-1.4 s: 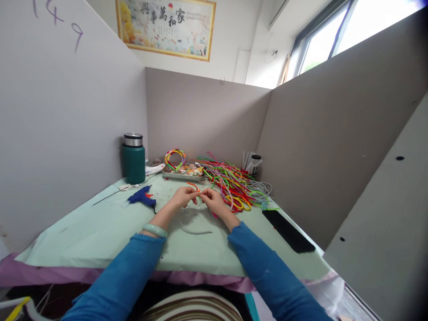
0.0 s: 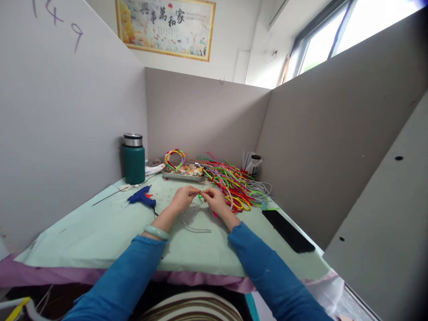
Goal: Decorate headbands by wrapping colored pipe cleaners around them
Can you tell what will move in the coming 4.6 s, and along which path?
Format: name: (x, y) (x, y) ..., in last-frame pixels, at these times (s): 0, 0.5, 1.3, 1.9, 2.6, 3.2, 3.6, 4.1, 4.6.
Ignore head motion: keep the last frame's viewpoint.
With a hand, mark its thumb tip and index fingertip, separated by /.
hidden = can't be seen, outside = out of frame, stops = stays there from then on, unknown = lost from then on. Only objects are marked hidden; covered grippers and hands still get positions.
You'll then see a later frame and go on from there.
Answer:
left hand: (197, 194)/(202, 193) (199, 194)/(200, 196) (201, 196)/(201, 192) (198, 199)/(199, 196) (200, 193)/(194, 200) (197, 194)/(193, 200) (196, 191)/(195, 199) (197, 196)/(201, 193) (195, 191)/(196, 187)

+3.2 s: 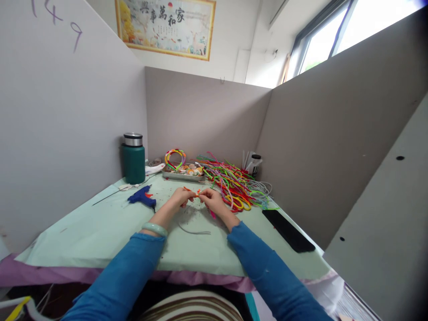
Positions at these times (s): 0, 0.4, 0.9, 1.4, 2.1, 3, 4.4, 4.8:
red-handled scissors: hidden hidden hidden hidden hidden (226, 201) (215, 193) (211, 195)
left hand: (197, 193)/(193, 199) (196, 191)/(195, 198) (197, 195)/(201, 192) (195, 190)/(196, 186) (194, 192)/(194, 193) (195, 194)/(194, 197) (192, 192)/(190, 196) (188, 192)/(188, 194)
right hand: (200, 196)/(201, 198) (200, 198)/(201, 199) (204, 194)/(205, 196) (202, 194)/(204, 197) (200, 197)/(201, 200) (233, 192)/(234, 192) (212, 200)/(217, 198) (217, 202)/(215, 202)

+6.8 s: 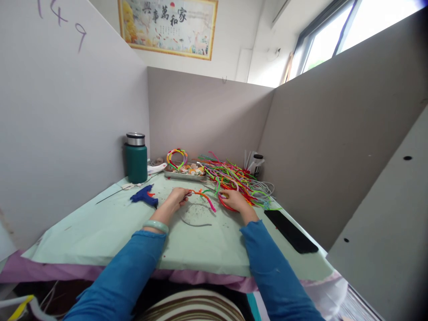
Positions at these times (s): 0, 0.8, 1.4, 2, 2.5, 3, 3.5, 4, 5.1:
left hand: (191, 192)/(191, 194) (196, 190)/(196, 191) (198, 197)/(203, 196) (198, 197)/(199, 199) (196, 195)/(196, 198) (202, 198)/(197, 203) (197, 201)/(199, 201) (199, 198)/(199, 197) (202, 197)/(197, 202)
right hand: (221, 199)/(220, 193) (203, 198)/(204, 204) (203, 198)/(204, 206) (213, 190)/(216, 197) (203, 196)/(202, 198) (204, 198)/(202, 200) (205, 197)/(203, 198) (205, 196)/(203, 198) (202, 199)/(200, 201)

